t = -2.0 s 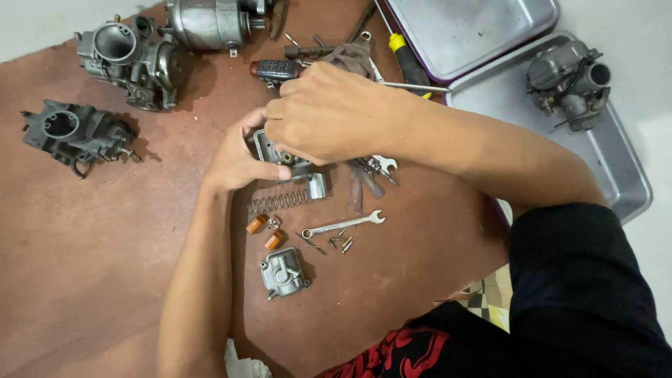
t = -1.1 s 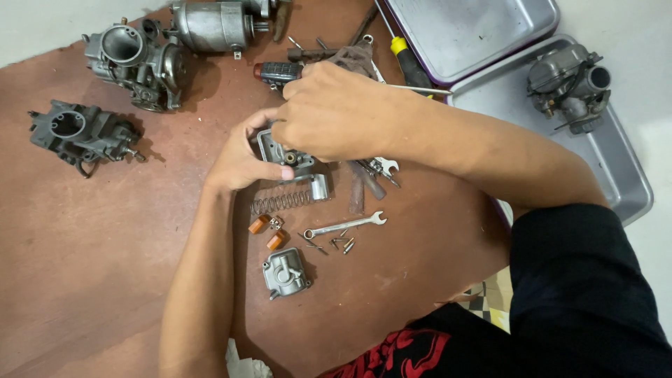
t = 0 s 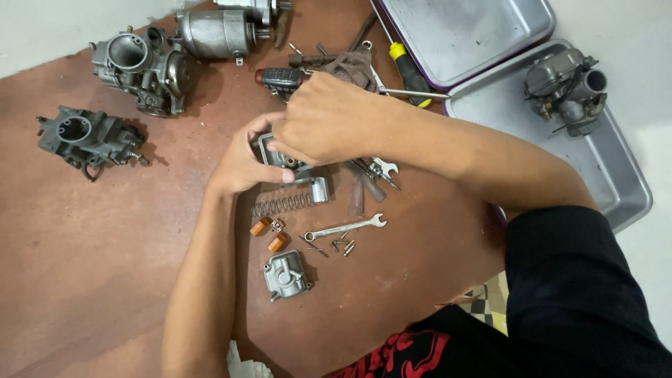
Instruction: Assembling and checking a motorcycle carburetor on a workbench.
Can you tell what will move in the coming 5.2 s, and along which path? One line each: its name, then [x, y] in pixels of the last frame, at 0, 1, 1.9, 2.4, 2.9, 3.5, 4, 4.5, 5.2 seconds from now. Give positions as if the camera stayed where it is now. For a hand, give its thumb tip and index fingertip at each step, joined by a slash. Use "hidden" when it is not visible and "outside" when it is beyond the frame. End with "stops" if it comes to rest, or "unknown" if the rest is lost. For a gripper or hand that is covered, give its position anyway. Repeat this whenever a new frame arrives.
right hand: [278, 141]/[314, 138] [286, 128]/[294, 117] [295, 141]/[298, 136] [290, 143]/[301, 132] [298, 147]/[295, 140] [297, 142]/[297, 135] [296, 143]/[300, 134] [292, 146]/[300, 133] [287, 144]/[293, 133]

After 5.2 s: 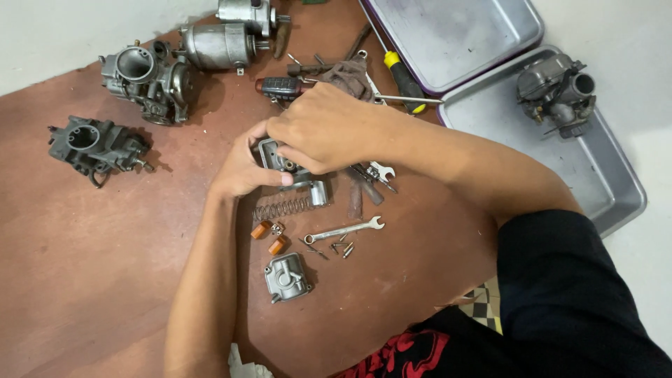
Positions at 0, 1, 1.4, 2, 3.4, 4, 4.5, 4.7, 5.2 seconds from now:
small brass jet: [348, 248] [348, 248] [348, 248] [348, 248] hidden [279, 146] [279, 142] hidden hidden
left hand: [292, 188]/[287, 131] [293, 186]/[289, 129] [289, 185]/[293, 127] [290, 173]/[288, 119] [287, 198]/[295, 133] [277, 194]/[287, 134] stops
right hand: [284, 149]/[291, 139] [290, 147]/[292, 138] [319, 134]/[320, 129] [339, 180]/[347, 176] [363, 246]/[348, 249] [288, 148]/[283, 144] [298, 138]/[283, 141] [305, 134]/[294, 131] [358, 147]/[359, 145]

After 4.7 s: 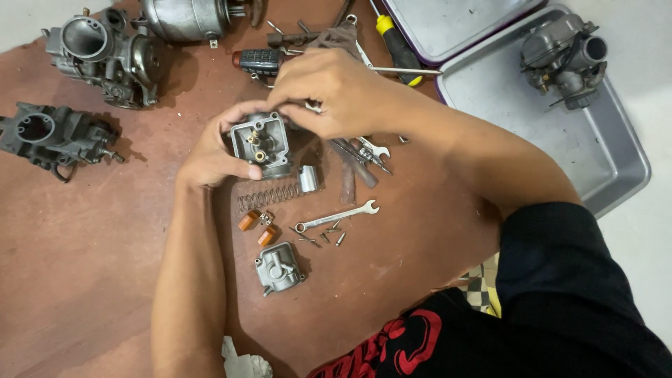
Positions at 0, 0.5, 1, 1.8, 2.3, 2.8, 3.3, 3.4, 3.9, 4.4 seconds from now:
clear-handled screwdriver with red cap: [341, 102] [341, 102] [341, 102] [345, 99] [354, 98] [354, 103] outside outside [248, 15] [235, 60]
right hand: [288, 109]/[275, 107] [349, 121]/[350, 118] [348, 133]/[343, 104] [362, 99]/[351, 88] [379, 80]/[376, 75] [382, 104]/[384, 92] [310, 39]/[308, 30] [283, 33]/[277, 23] [252, 73]/outside [243, 97]/outside

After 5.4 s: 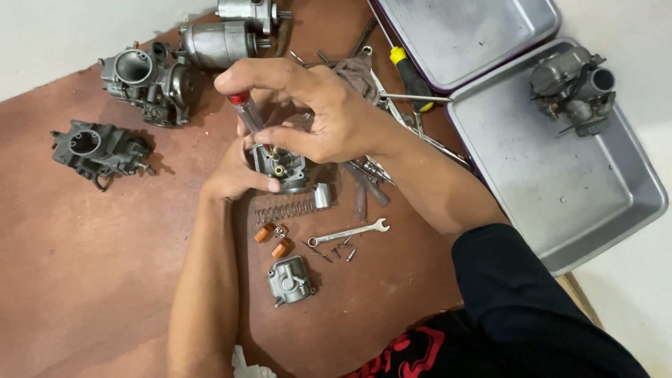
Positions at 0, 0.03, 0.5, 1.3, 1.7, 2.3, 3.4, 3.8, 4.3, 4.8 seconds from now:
clear-handled screwdriver with red cap: [253, 122] [254, 121] [247, 123] [298, 79] [290, 108] [323, 112] [324, 136] hidden hidden hidden
right hand: [256, 141]/[232, 78] [256, 142]/[232, 78] [263, 142]/[222, 92] [292, 100]/[322, 34] [294, 116]/[320, 94] [339, 116]/[323, 100] [298, 144]/[278, 140] [291, 145]/[284, 141] [290, 141]/[287, 136] [282, 143]/[289, 133]

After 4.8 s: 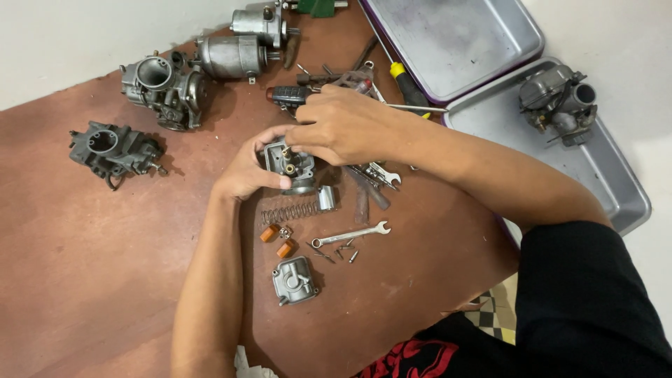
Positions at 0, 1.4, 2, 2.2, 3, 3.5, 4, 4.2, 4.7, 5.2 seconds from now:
clear-handled screwdriver with red cap: hidden [387, 117] [389, 126] [379, 123] [342, 111] [327, 46] [290, 63] [283, 81] [267, 95] [264, 101]
left hand: [293, 192]/[297, 131] [296, 191]/[296, 133] [296, 190]/[294, 134] [301, 180]/[294, 129] [283, 194]/[302, 138] [280, 192]/[298, 136] [281, 197]/[299, 141] [281, 199]/[297, 141] [279, 197]/[284, 156] [278, 198]/[284, 157]
right hand: [294, 146]/[300, 138] [299, 148]/[310, 151] [301, 144]/[309, 152] [303, 139]/[311, 138] [342, 122]/[325, 104] [313, 50]/[297, 4] [293, 103]/[277, 24] [294, 113]/[266, 38] [283, 130]/[263, 55] [282, 136]/[259, 62]

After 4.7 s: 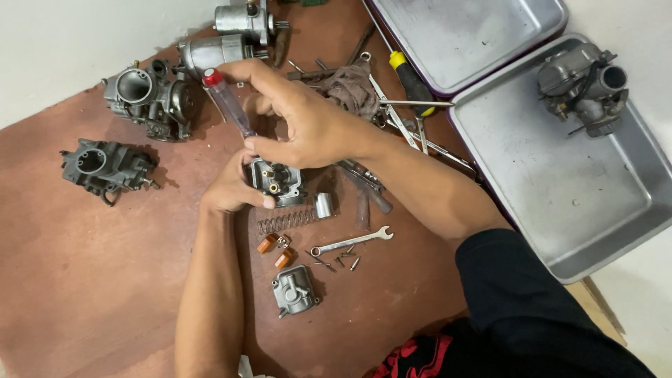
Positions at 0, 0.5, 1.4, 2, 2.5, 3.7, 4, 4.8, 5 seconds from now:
clear-handled screwdriver with red cap: [233, 111] [232, 117] [237, 135] [239, 142] [241, 149] [240, 142] [249, 129] [335, 129] [337, 147]
left hand: [270, 203]/[274, 159] [269, 204]/[275, 158] [269, 204]/[282, 146] [270, 203]/[283, 144] [271, 203]/[283, 165] [272, 203]/[284, 143] [271, 197]/[283, 139] stops
right hand: [257, 144]/[220, 72] [257, 150]/[218, 78] [241, 150]/[208, 121] [237, 151]/[208, 127] [234, 161]/[215, 137] [234, 163]/[224, 132] [246, 148]/[231, 118] [373, 126]/[356, 104] [370, 158]/[340, 128]

